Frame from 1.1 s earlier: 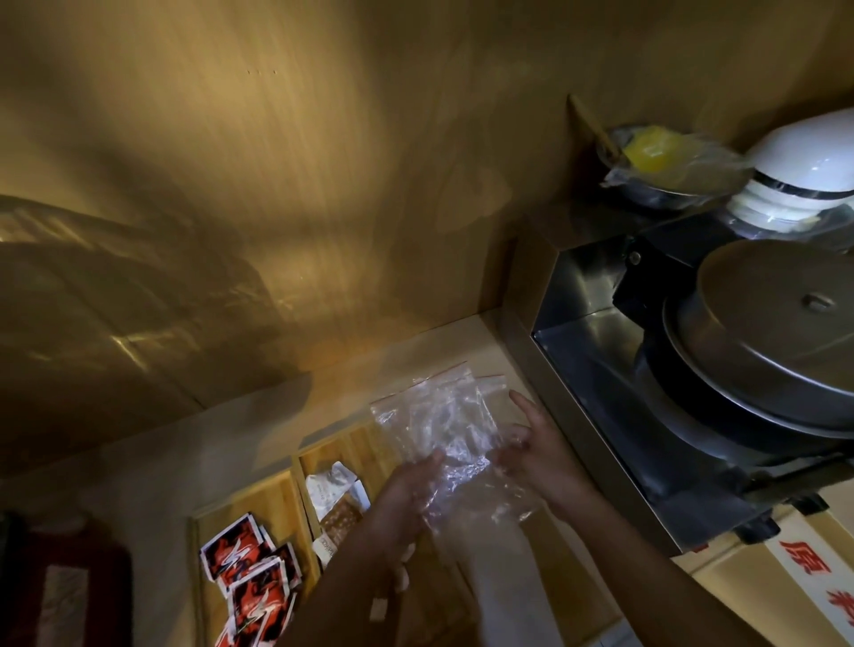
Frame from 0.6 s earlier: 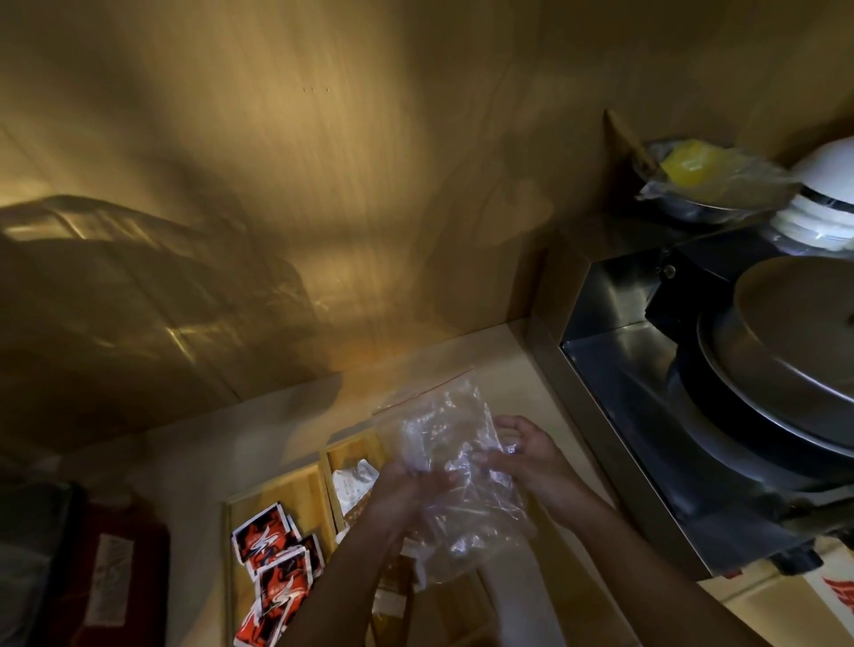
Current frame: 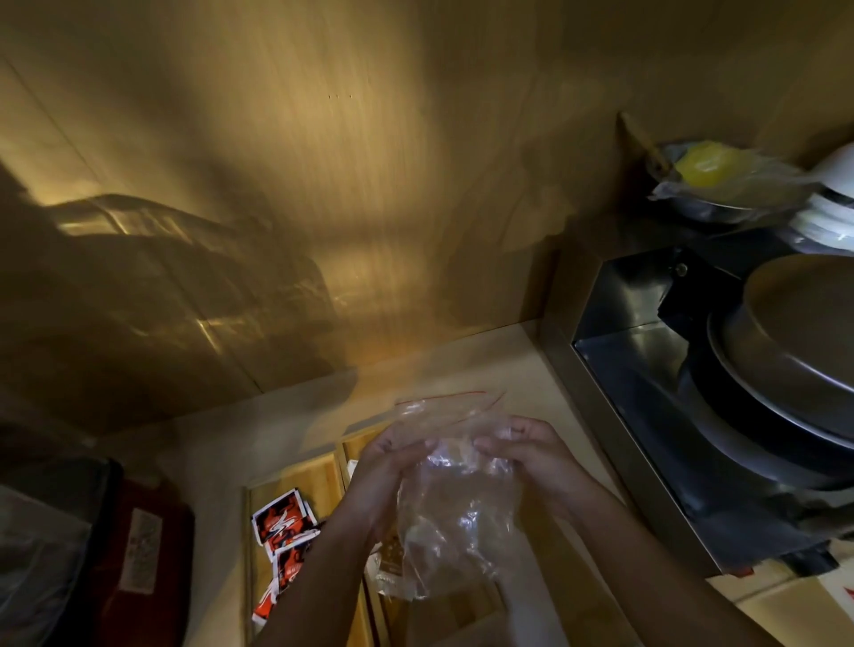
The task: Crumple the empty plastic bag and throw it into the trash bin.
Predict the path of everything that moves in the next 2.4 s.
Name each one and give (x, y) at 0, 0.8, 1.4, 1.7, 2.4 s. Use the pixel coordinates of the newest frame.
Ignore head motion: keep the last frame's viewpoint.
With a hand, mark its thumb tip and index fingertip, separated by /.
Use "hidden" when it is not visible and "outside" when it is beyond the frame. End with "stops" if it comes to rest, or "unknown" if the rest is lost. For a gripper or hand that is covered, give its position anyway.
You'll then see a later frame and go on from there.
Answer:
clear plastic bag: (454, 494) (447, 471) (436, 506) (418, 496) (384, 549)
left hand: (439, 445)/(444, 434) (391, 476)/(406, 455) (422, 530)/(417, 481) (411, 526)/(400, 480) (359, 580)/(353, 552)
right hand: (476, 447)/(475, 438) (487, 474)/(461, 450) (488, 466)/(464, 476) (459, 437)/(437, 431) (408, 530)/(405, 497)

